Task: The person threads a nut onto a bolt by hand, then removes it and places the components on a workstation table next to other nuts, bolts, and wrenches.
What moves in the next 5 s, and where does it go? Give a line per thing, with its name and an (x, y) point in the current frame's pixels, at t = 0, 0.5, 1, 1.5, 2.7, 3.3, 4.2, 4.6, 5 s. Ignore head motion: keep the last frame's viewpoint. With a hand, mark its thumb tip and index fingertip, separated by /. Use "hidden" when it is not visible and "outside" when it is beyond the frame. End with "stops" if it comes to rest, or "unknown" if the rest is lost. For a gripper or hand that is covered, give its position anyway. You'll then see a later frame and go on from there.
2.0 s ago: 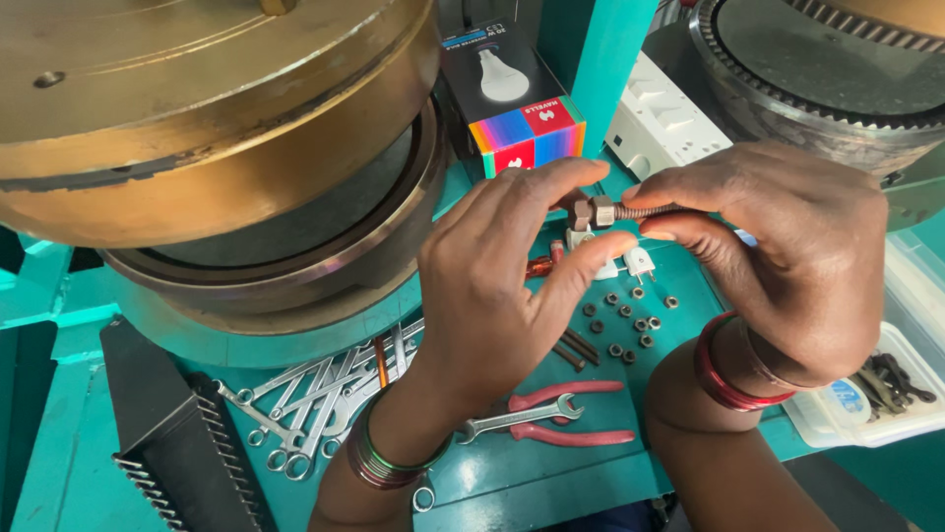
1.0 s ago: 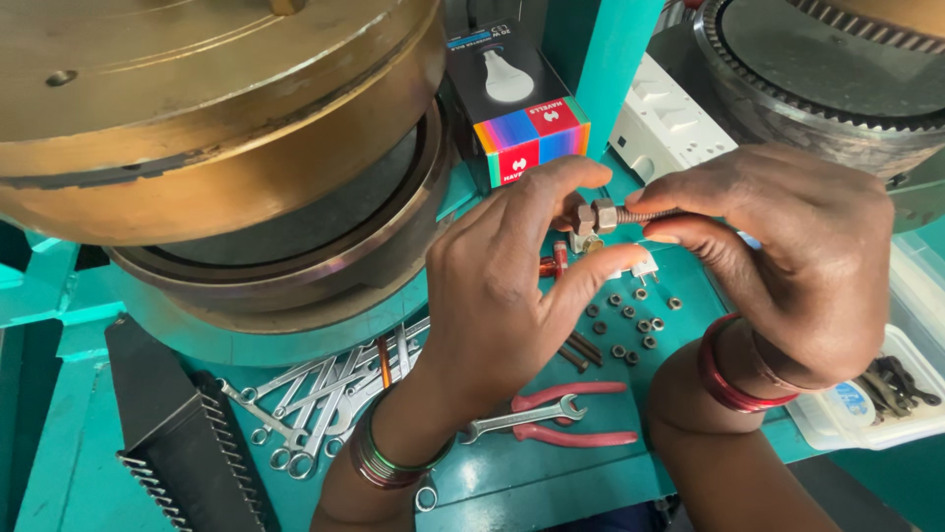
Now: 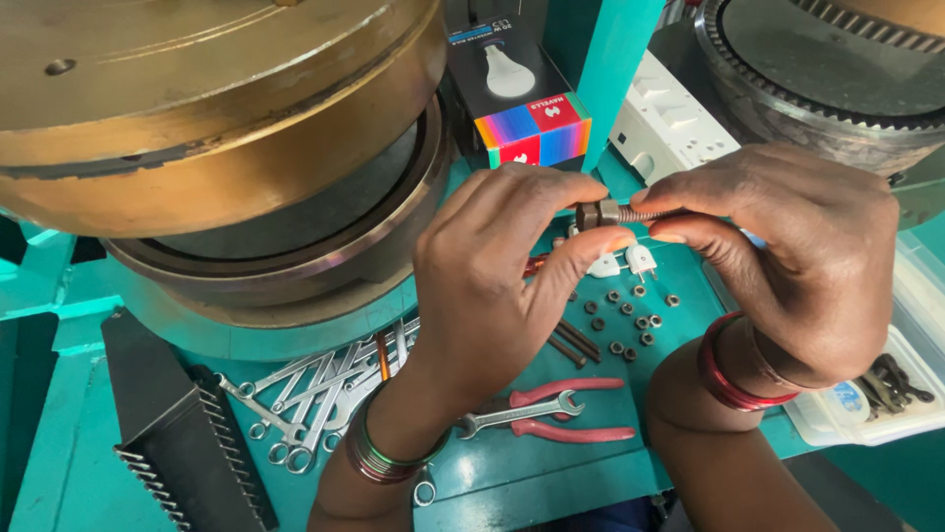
hex bolt with large nut threaded on: (623, 214) (625, 217) (622, 225) (599, 233) (855, 250) (811, 311) (840, 266) hidden hidden
left hand: (630, 233)/(591, 192) (631, 233)/(592, 187) (638, 248)/(601, 217) (644, 247)/(589, 224) (680, 366)/(663, 331) (606, 366)/(602, 355) (593, 367)/(593, 354) stops
right hand: (662, 233)/(659, 195) (656, 239)/(658, 199) (661, 247)/(644, 196) (647, 269)/(631, 218) (858, 260)/(893, 241) (825, 323)/(833, 309) (857, 282)/(856, 273) (813, 258)/(800, 259) (792, 254)/(783, 251)

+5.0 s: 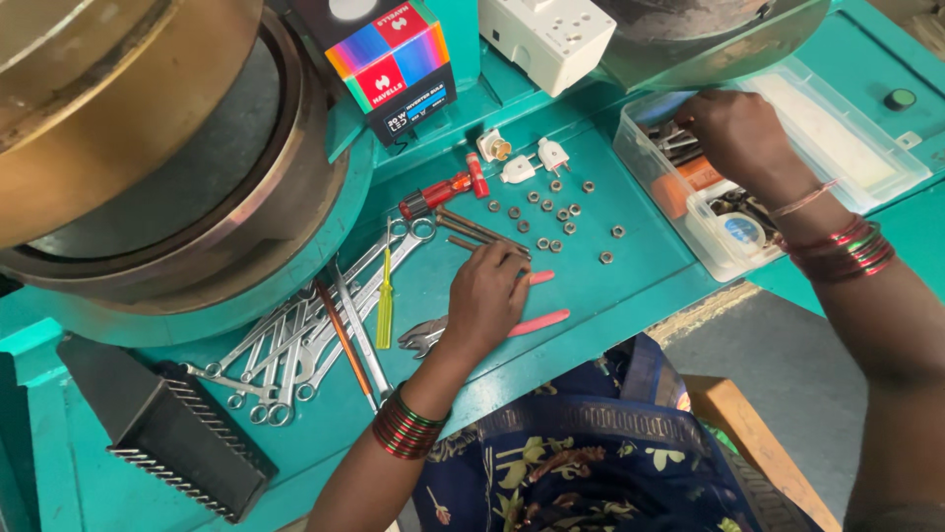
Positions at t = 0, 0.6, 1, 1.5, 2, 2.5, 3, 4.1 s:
left hand: (528, 278)/(524, 268) (526, 276)/(523, 269) (526, 276)/(523, 266) (529, 276)/(524, 270) (528, 277)/(523, 271) (530, 277)/(525, 269) (532, 279)/(526, 269) (503, 242)/(498, 240)
right hand: (689, 119)/(681, 118) (683, 124)/(658, 110) (699, 121)/(666, 112) (688, 121)/(662, 109) (677, 131)/(663, 116) (727, 95)/(706, 101) (711, 104)/(704, 110) (553, 209)/(542, 200)

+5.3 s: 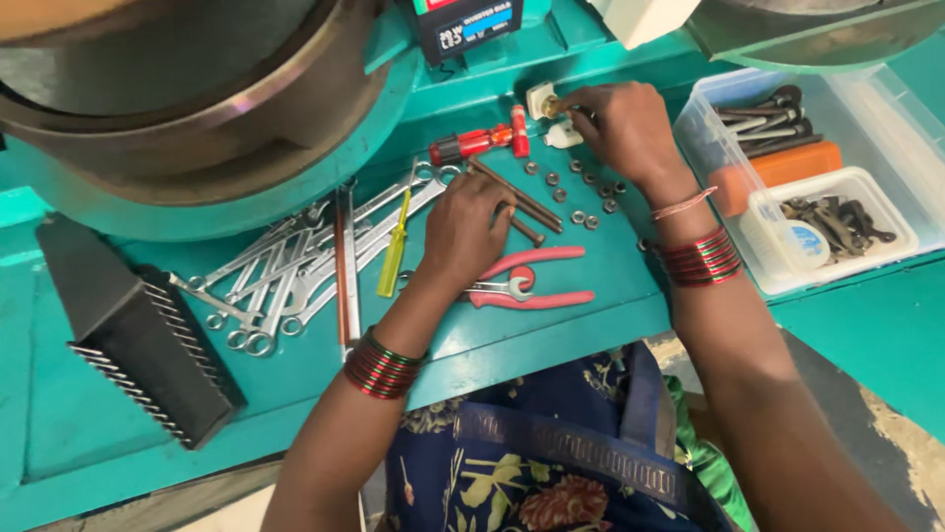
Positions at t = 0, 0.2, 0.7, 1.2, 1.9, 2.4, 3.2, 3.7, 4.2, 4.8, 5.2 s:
long rusty bolt: (524, 231) (524, 231) (525, 223) (521, 179) (476, 139) (454, 148) (459, 150) (461, 150) (464, 153) stops
left hand: (508, 211)/(509, 203) (496, 213)/(507, 205) (510, 226)/(503, 213) (503, 185)/(495, 178) (462, 148)/(460, 135) (447, 147)/(436, 144) (455, 148)/(439, 148) (457, 147)/(454, 145) (462, 153)/(458, 147) (462, 149)/(459, 150) (475, 159)/(471, 148)
right hand: (569, 116)/(562, 105) (572, 146)/(560, 142) (577, 213)/(585, 196) (573, 204)/(579, 194) (504, 150)/(496, 126) (507, 149)/(496, 126) (506, 147)/(497, 127) (507, 145)/(495, 128) (513, 128)/(503, 148) (510, 149)/(498, 125) (507, 145)/(498, 129)

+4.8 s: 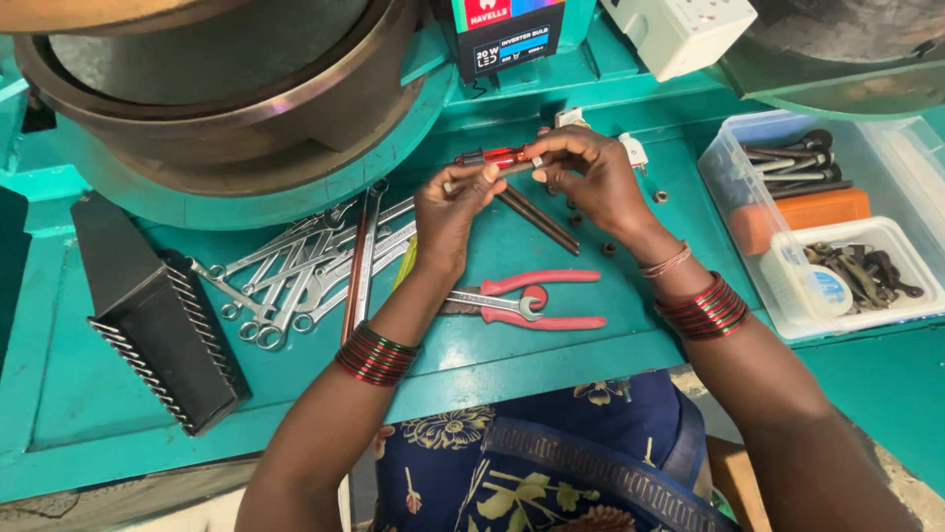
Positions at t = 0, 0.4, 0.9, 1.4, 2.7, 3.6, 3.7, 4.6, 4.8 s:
long rusty bolt: (495, 174) (498, 178) (506, 179) (509, 173) (509, 173) (515, 178) (516, 180) (505, 173) (501, 168)
left hand: (491, 171)/(488, 172) (502, 182)/(499, 171) (511, 183)/(508, 168) (504, 180)/(498, 177) (503, 181)/(498, 172) (511, 186)/(506, 175) (514, 187)/(507, 174) (497, 180)/(494, 169) (493, 176)/(491, 167)
right hand: (538, 174)/(528, 151) (536, 171)/(528, 155) (540, 154)/(542, 182) (539, 174)/(533, 151) (545, 156)/(531, 142) (541, 154)/(536, 157) (541, 152)/(547, 175) (540, 159)/(537, 168) (564, 131)/(543, 167)

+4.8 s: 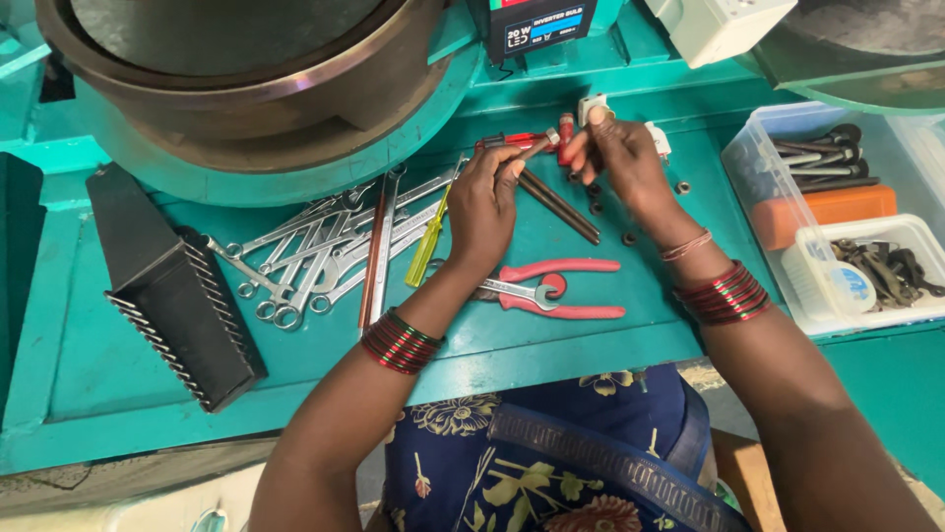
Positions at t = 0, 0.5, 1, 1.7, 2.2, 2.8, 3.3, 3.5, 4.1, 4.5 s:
right hand: (592, 118)/(568, 154) (581, 126)/(570, 167) (565, 142)/(554, 133) (591, 115)/(570, 153) (579, 129)/(567, 156) (576, 131)/(565, 158) (565, 144)/(560, 154) (581, 125)/(567, 155) (579, 130)/(566, 148) (570, 137)/(562, 163)

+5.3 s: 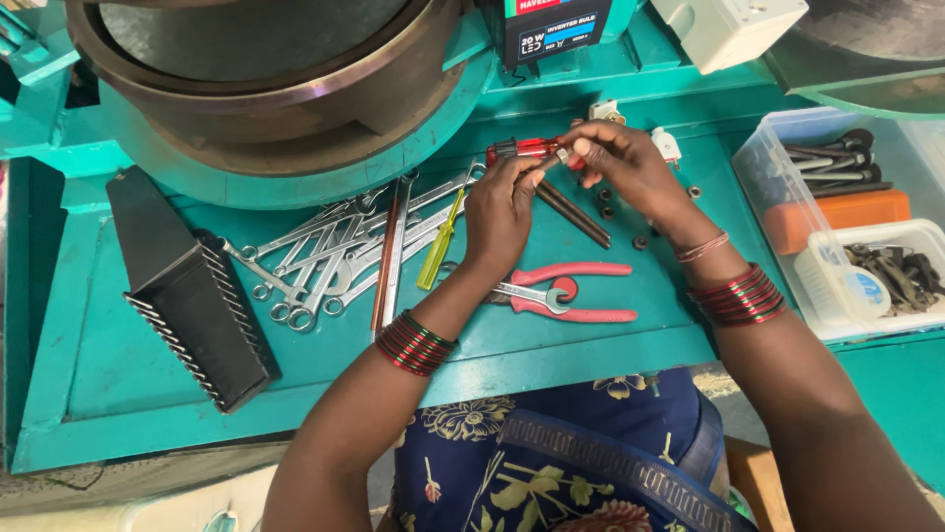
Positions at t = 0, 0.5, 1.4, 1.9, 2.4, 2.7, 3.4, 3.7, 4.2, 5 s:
right hand: (582, 144)/(567, 146) (577, 154)/(564, 151) (578, 152)/(563, 153) (581, 143)/(566, 158) (568, 151)/(567, 177) (568, 154)/(555, 167) (570, 149)/(558, 149) (575, 141)/(568, 156) (581, 146)/(574, 173) (578, 154)/(565, 150)

